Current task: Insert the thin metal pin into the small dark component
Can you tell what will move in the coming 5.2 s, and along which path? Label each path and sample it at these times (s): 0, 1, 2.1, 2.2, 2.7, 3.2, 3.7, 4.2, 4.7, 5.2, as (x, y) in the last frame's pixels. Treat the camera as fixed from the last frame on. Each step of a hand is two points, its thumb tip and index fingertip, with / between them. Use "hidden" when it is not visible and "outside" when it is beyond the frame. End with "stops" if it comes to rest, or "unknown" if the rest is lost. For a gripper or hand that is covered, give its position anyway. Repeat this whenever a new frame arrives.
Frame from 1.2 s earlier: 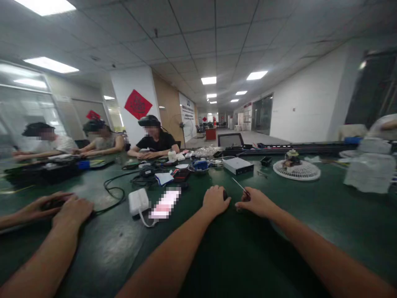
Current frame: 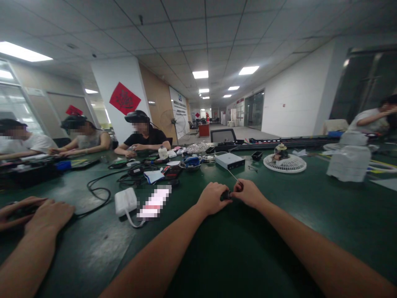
small dark plastic component: (225, 195) (222, 192) (226, 196) (226, 195) (225, 198) (218, 190) (222, 192) (222, 193) (221, 189) (220, 191)
thin metal pin tool with red handle: (237, 180) (236, 192) (238, 181) (238, 181) (235, 184) (234, 190) (236, 190) (236, 193) (236, 187) (236, 183)
left hand: (232, 202)/(228, 194) (225, 197)/(224, 190) (232, 202)/(229, 195) (233, 202)/(229, 195) (232, 205)/(231, 196) (221, 194)/(218, 187) (225, 196)/(224, 191) (223, 195)/(225, 191) (221, 192)/(225, 187) (224, 195)/(221, 189)

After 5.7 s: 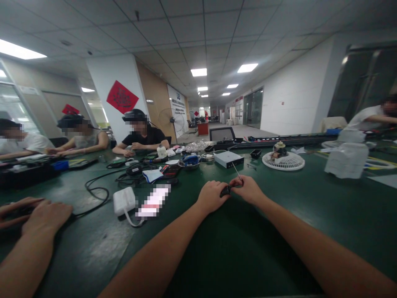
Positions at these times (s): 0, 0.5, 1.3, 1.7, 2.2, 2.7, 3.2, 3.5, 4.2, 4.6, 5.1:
small dark plastic component: (225, 191) (225, 190) (226, 194) (226, 196) (227, 193) (217, 186) (222, 190) (222, 190) (220, 189) (220, 190) (223, 191)
thin metal pin tool with red handle: (239, 175) (240, 176) (239, 179) (234, 182) (234, 183) (234, 188) (234, 188) (233, 192) (235, 187) (235, 184) (238, 182)
left hand: (230, 196)/(228, 189) (231, 197)/(229, 189) (230, 200)/(232, 190) (231, 203)/(231, 192) (230, 199)/(231, 191) (221, 191)/(219, 184) (225, 195)/(225, 188) (223, 194)/(225, 188) (224, 193)/(220, 185) (223, 193)/(218, 189) (227, 197)/(223, 190)
right hand: (233, 189)/(235, 186) (232, 189)/(238, 188) (228, 195)/(240, 189) (233, 193)/(238, 192) (232, 192)/(239, 195) (236, 189)/(234, 187) (235, 190)/(233, 190) (234, 195)/(233, 193) (231, 196)/(237, 195) (231, 196)/(238, 197) (234, 193)/(240, 192)

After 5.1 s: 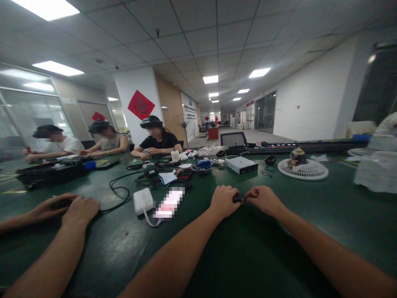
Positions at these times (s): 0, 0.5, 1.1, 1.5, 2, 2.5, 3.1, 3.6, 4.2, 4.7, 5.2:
thin metal pin tool with red handle: (254, 190) (255, 188) (254, 191) (247, 194) (249, 197) (248, 198) (249, 197) (249, 195) (252, 187) stops
left hand: (242, 204)/(238, 197) (246, 206)/(242, 198) (245, 206)/(246, 196) (239, 200)/(236, 193) (238, 200)/(238, 193) (236, 199)/(239, 193) (237, 200)/(240, 194) (236, 196)/(239, 192) (238, 198)/(237, 191) (241, 200)/(241, 193) (242, 201)/(241, 194)
right hand: (249, 201)/(257, 200) (248, 199)/(249, 199) (247, 199)/(256, 201) (248, 194)/(247, 192) (249, 199)/(246, 198) (249, 199)/(246, 200) (248, 198)/(246, 199) (247, 199)/(249, 199) (246, 195)/(247, 191) (249, 188)/(245, 191) (245, 193)/(245, 192)

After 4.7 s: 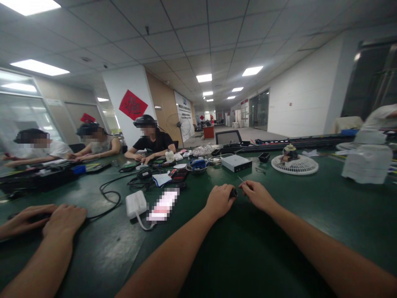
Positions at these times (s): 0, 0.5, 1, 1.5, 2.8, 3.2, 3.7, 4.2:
thin metal pin tool with red handle: (245, 184) (246, 184) (245, 187) (243, 190) (242, 196) (243, 197) (246, 193) (246, 187)
right hand: (242, 186)/(239, 189) (239, 191)/(239, 190) (239, 195)/(241, 195) (238, 194)/(239, 193) (244, 198)/(238, 198) (244, 198)/(239, 198) (245, 198)/(246, 196) (240, 194)/(240, 195)

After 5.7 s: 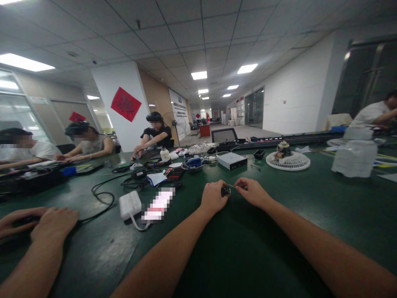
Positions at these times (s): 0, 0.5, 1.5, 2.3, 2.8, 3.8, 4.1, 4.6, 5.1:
small dark plastic component: (225, 190) (224, 191) (228, 193) (223, 190) (227, 191) (230, 196) (230, 197) (224, 190) (228, 194)
thin metal pin tool with red handle: (238, 186) (237, 191) (238, 191) (236, 189) (240, 183) (242, 185) (242, 184) (239, 185) (238, 195)
left hand: (229, 194)/(226, 187) (228, 195)/(228, 188) (228, 195)/(230, 189) (226, 194)/(224, 188) (232, 198)/(230, 190) (235, 203)/(236, 194) (235, 203)/(236, 194) (226, 194)/(224, 187) (229, 197)/(231, 190)
right hand: (236, 187)/(235, 188) (237, 192)/(234, 193) (237, 193)/(234, 195) (232, 197)/(233, 192) (235, 192)/(233, 190) (233, 197)/(235, 194) (235, 196)/(236, 194) (237, 189)/(233, 185) (236, 197)/(233, 199)

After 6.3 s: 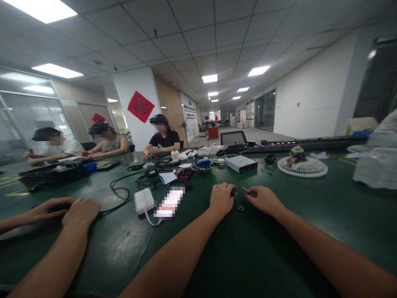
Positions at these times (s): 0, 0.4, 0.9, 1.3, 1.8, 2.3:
left hand: (234, 196)/(236, 189) (231, 195)/(230, 189) (237, 198)/(235, 193) (241, 202)/(243, 192) stops
right hand: (246, 195)/(246, 196) (241, 206)/(244, 205) (245, 194)/(244, 194) (245, 195)/(243, 192) (245, 194)/(244, 189) (245, 195)/(244, 193)

